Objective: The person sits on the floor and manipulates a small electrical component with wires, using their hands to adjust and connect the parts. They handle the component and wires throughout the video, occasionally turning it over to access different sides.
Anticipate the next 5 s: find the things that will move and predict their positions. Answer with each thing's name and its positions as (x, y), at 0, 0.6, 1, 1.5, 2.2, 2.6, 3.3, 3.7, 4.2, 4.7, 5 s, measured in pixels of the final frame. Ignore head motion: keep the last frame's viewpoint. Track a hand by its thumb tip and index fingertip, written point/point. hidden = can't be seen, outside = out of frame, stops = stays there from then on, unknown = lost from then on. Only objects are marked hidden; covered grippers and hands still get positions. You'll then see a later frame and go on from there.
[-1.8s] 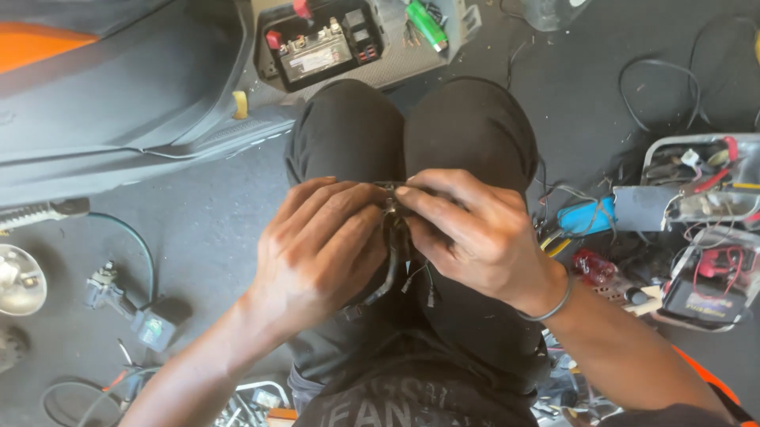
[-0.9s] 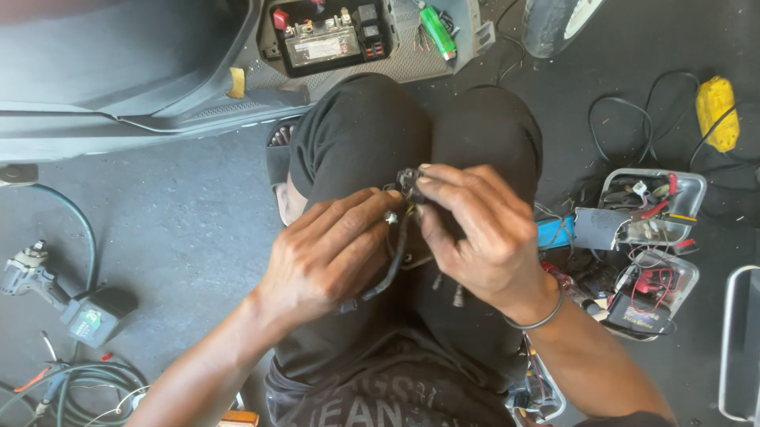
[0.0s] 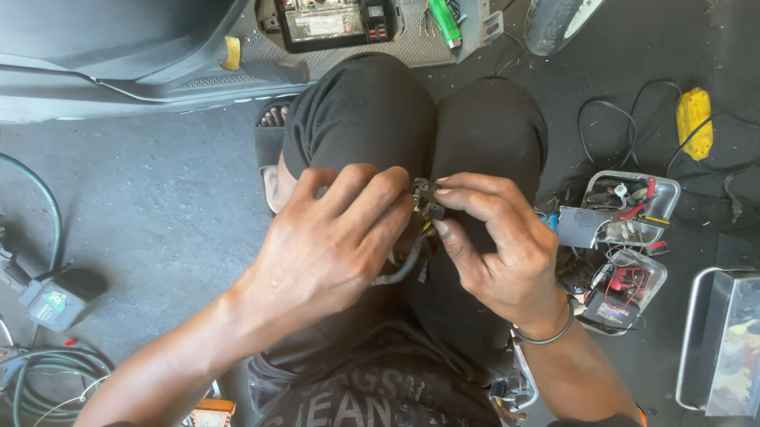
small black switch with wire harness: (427, 202) (434, 203) (435, 200) (436, 200) (443, 201) (448, 203) (465, 221) (462, 213) (456, 206) (472, 226) (467, 219)
black plastic switch housing: (401, 231) (407, 230) (410, 230) (414, 229) (420, 229) (413, 233) (417, 238) (421, 236) (424, 235) (424, 223) (428, 240)
left hand: (394, 215)/(404, 195) (409, 209)/(417, 198) (404, 208)/(414, 199) (415, 208)/(425, 198) (431, 219)/(427, 201) (403, 224)/(415, 178) (408, 229)/(416, 195) (418, 234)/(418, 190) (419, 232)/(412, 183) (415, 223)/(406, 179) (423, 239)/(414, 194)
right hand: (441, 216)/(443, 195) (445, 218)/(447, 198) (444, 213)/(449, 195) (449, 215)/(451, 194) (454, 213)/(458, 191) (466, 218)/(468, 198) (482, 238)/(487, 218) (480, 233)/(480, 213) (474, 227)/(472, 203) (485, 249)/(493, 227) (484, 242)/(491, 219)

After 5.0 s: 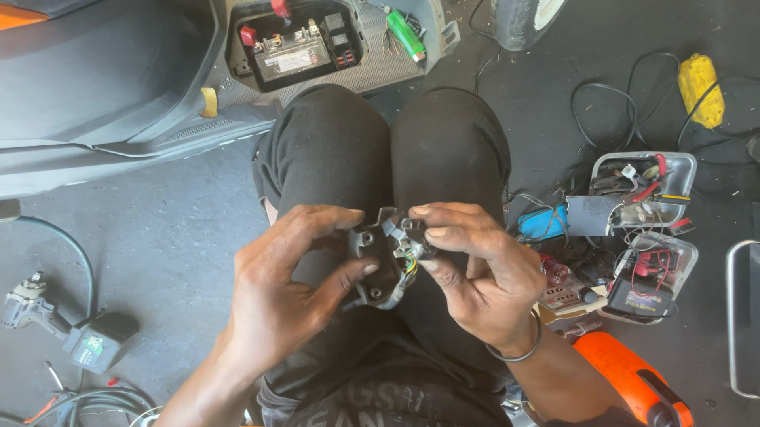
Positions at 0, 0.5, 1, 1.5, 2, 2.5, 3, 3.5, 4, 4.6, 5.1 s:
small black switch with wire harness: (411, 240) (399, 232) (390, 229) (386, 227) (387, 224) (392, 214) (392, 208) (387, 206) (387, 215) (389, 228) (398, 259)
black plastic switch housing: (378, 263) (383, 272) (382, 272) (380, 269) (382, 268) (387, 253) (380, 242) (377, 239) (378, 247) (371, 244) (366, 265)
left hand: (375, 263)/(357, 222) (380, 277)/(365, 224) (378, 276)/(366, 223) (374, 273)/(363, 227) (371, 274)/(351, 220) (380, 259)/(371, 216) (369, 244)/(358, 205) (370, 244)/(352, 200) (370, 252)/(353, 221) (365, 256)/(353, 231) (365, 273)/(358, 244)
right hand: (428, 260)/(435, 236) (414, 248)/(420, 232) (409, 247)/(410, 227) (401, 244)/(402, 227) (404, 240)/(406, 224) (409, 230)/(410, 215) (409, 224)/(410, 209) (405, 219)/(404, 206) (407, 228)/(404, 216) (408, 244)/(409, 230) (417, 274)/(419, 259)

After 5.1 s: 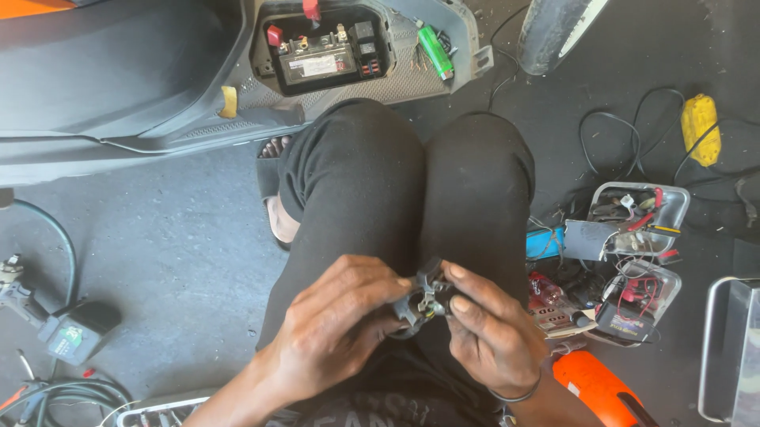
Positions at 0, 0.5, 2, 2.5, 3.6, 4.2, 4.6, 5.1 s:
small black switch with wire harness: (433, 297) (428, 301) (425, 295) (424, 294) (426, 296) (437, 285) (501, 273) (484, 242)
black plastic switch housing: (411, 308) (417, 303) (422, 299) (421, 299) (415, 308) (411, 305) (442, 263) (452, 264)
left hand: (406, 314)/(405, 288) (408, 312)/(406, 284) (408, 313)/(407, 290) (406, 310)/(405, 284) (401, 303)/(406, 279) (401, 299)/(407, 276) (434, 258)/(434, 221) (450, 260)/(453, 212)
right hand: (451, 312)/(457, 300) (446, 312)/(450, 305) (441, 309)/(443, 302) (442, 308)/(441, 300) (444, 307)/(450, 299) (455, 305)/(461, 292) (514, 292)/(535, 284) (499, 261)/(508, 252)

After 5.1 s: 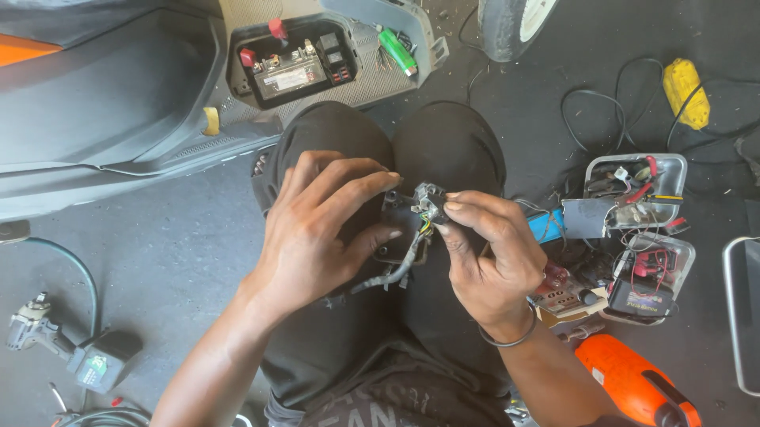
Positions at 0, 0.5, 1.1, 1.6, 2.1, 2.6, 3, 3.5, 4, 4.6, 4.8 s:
small black switch with wire harness: (429, 204) (426, 202) (420, 198) (412, 190) (418, 193) (423, 204) (417, 203) (408, 211) (413, 225) (418, 224) (419, 222)
black plastic switch housing: (401, 228) (400, 236) (408, 228) (403, 227) (394, 225) (406, 234) (402, 231) (395, 238) (399, 245) stops
left hand: (401, 225)/(393, 178) (378, 201)/(408, 205) (391, 202)/(397, 203) (379, 236)/(393, 233) (368, 223)/(372, 219) (383, 248)/(396, 240) (380, 248)/(393, 240) (377, 251)/(387, 247) (376, 259)/(395, 254) (370, 257)/(398, 249) (372, 255)/(398, 246)
right hand: (445, 220)/(453, 210) (439, 213)/(446, 204) (436, 211)/(437, 197) (425, 202)/(429, 194) (426, 211)/(436, 197) (430, 229)/(443, 213) (426, 216)/(436, 208) (418, 224)/(428, 216) (422, 245)/(433, 230) (427, 242)/(435, 228) (429, 240)/(439, 229)

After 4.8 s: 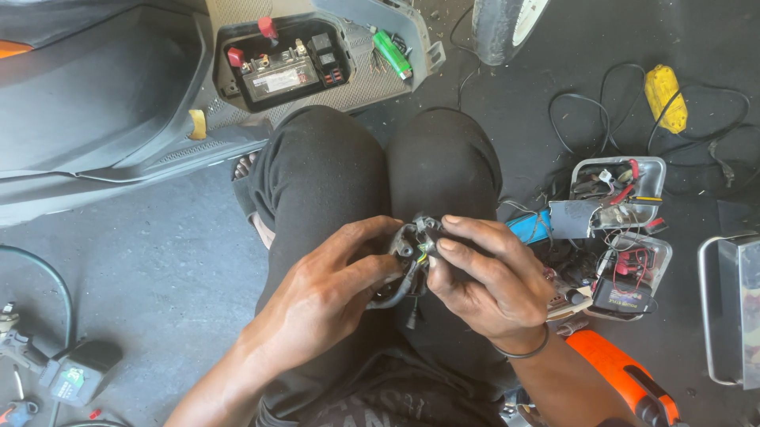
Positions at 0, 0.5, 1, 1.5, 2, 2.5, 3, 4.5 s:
small black switch with wire harness: (425, 237) (426, 242) (418, 252) (429, 276) (463, 249) (470, 293) (484, 351) (438, 330)
black plastic switch housing: (408, 259) (408, 260) (406, 264) (420, 287) (451, 279) (460, 326) (482, 370) (455, 337)
left hand: (376, 270)/(403, 262) (360, 279)/(400, 267) (370, 277)/(398, 274) (394, 296)/(400, 299) (396, 283)/(397, 280) (382, 303)/(382, 275) (479, 382)/(483, 359) (439, 355)/(413, 383)
right hand: (435, 256)/(446, 245) (432, 257)/(444, 251) (428, 274)/(435, 262) (439, 293)/(456, 268) (480, 270)/(482, 254) (497, 309)/(486, 289) (489, 367)/(483, 341) (459, 398)/(427, 296)

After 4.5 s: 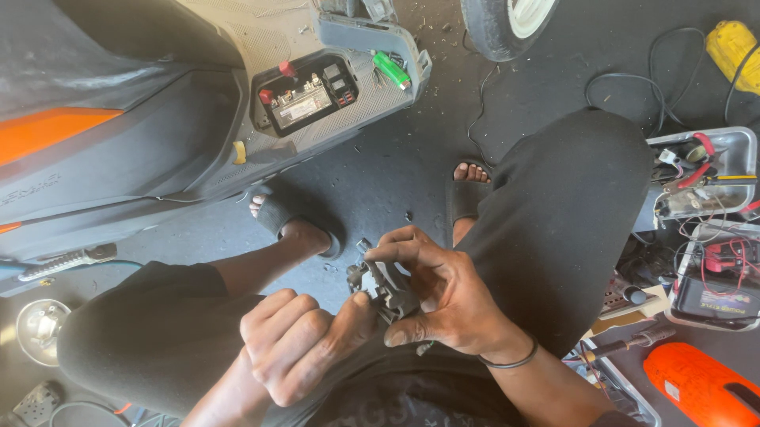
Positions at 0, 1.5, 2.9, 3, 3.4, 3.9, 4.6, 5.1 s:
small black switch with wire harness: (370, 282) (319, 295) (361, 153) (361, 154) (369, 165) (349, 178) (328, 188) hidden
black plastic switch housing: (387, 288) (317, 340) (364, 183) (368, 185) (373, 191) (348, 201) (344, 205) (355, 202)
left hand: (360, 298)/(344, 324) (154, 252)/(194, 259) (326, 176)/(340, 123) (335, 185)/(345, 128) (336, 188)/(353, 140) (326, 199)/(328, 160) (319, 223)/(326, 188) (288, 235)/(329, 204)
right hand: (390, 341)/(372, 258) (418, 403)/(318, 230) (378, 164)/(347, 102) (381, 161)/(344, 106) (392, 167)/(354, 101) (390, 202)/(351, 110) (368, 261)/(345, 142) (354, 255)/(356, 147)

